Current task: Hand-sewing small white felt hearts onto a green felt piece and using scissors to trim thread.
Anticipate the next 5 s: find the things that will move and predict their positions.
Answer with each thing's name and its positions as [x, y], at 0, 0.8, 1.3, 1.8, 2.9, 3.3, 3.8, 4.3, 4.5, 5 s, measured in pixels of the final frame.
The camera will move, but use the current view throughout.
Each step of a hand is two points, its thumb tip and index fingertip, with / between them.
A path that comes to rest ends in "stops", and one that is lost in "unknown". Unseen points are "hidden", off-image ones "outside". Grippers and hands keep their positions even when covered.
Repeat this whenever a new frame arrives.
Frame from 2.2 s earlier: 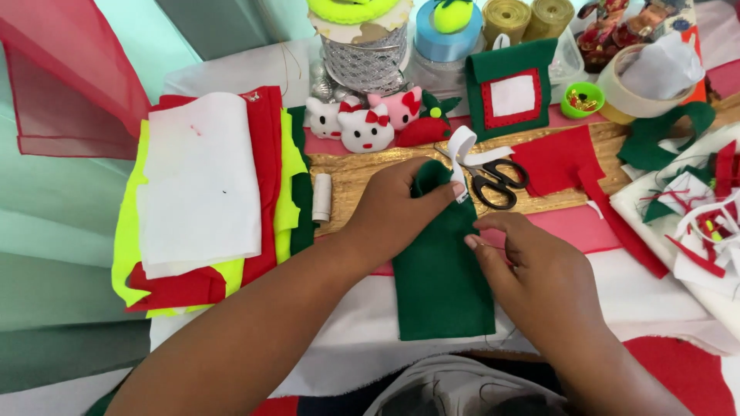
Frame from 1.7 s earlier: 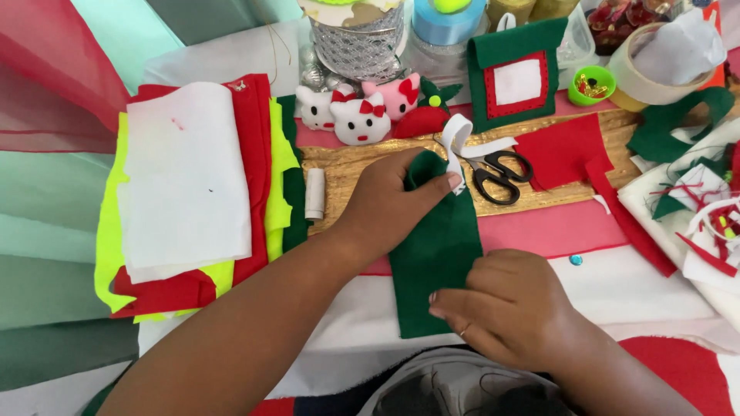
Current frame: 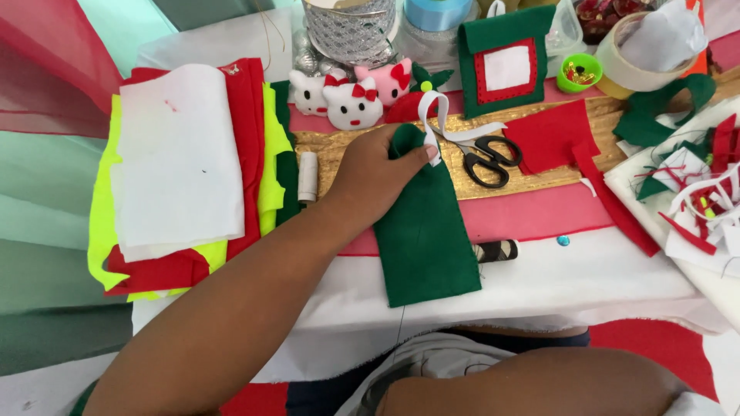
green felt piece with white ribbon: [425, 225] [430, 238] [423, 240] [421, 241] [415, 247] [426, 246] [433, 258] [429, 254] [421, 245] [418, 251]
sewing needle with thread: hidden hidden [474, 205] [462, 216] [478, 214] [476, 224] [481, 213] [485, 204] [477, 205] [466, 208]
left hand: [434, 139]/[411, 160] [447, 177]/[436, 180] [446, 176]/[436, 177] [447, 174]/[428, 189] [453, 184]/[446, 186] [444, 178]/[449, 172] [449, 194]/[461, 185] [461, 197]/[458, 187] [448, 186]/[442, 184] [448, 192]/[442, 184]

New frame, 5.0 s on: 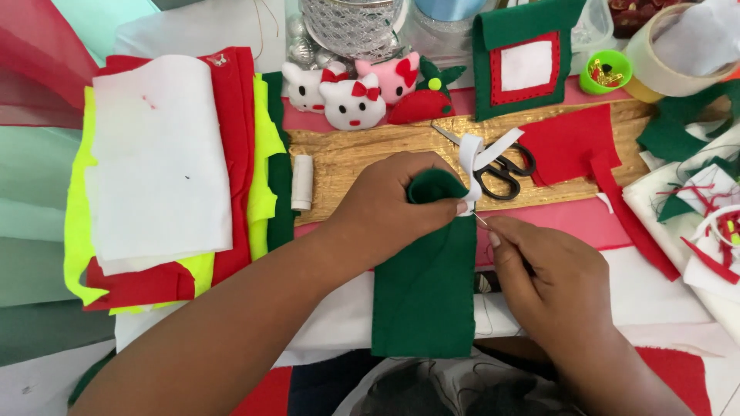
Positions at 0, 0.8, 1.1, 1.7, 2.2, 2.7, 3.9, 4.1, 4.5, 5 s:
green felt piece with white ribbon: [427, 267] [426, 270] [425, 273] [426, 281] [425, 283] [426, 276] [427, 283] [427, 281] [427, 287] [429, 290]
sewing needle with thread: [480, 220] [479, 222] [479, 221] [480, 225] [478, 227] [480, 217] [479, 225] [478, 221] [486, 231] [491, 235]
left hand: [463, 205]/[455, 195] [461, 211]/[458, 200] [467, 214]/[458, 207] [461, 217]/[457, 215] [466, 225]/[467, 220] [469, 209]/[462, 198] [470, 219]/[464, 220] [466, 218]/[468, 213] [476, 221]/[470, 210] [480, 228]/[475, 213]
right hand: [504, 241]/[489, 219] [503, 242]/[488, 222] [503, 240]/[485, 219] [501, 239]/[485, 221] [499, 242]/[491, 250] [507, 233]/[488, 214] [502, 242]/[486, 222] [507, 241]/[486, 218] [509, 237]/[488, 228] [520, 238]/[495, 236]

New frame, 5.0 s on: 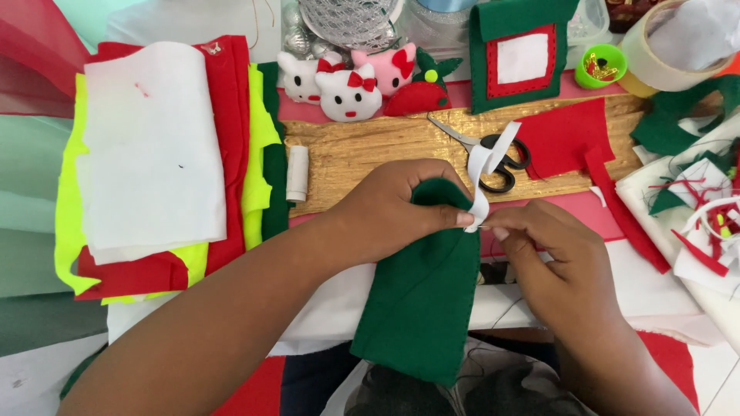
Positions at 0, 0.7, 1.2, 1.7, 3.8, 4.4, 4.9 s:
green felt piece with white ribbon: [423, 282] [434, 288] [453, 297] [446, 280] [399, 227] [414, 278] [397, 242]
left hand: [475, 220]/[470, 206] [480, 223]/[473, 210] [485, 227]/[474, 213] [481, 219]/[474, 203] [423, 165]/[425, 140] [435, 198]/[451, 164] [416, 164]/[429, 129]
right hand: [514, 231]/[489, 229] [502, 235]/[491, 236] [502, 242]/[495, 243] [509, 226]/[501, 215] unknown

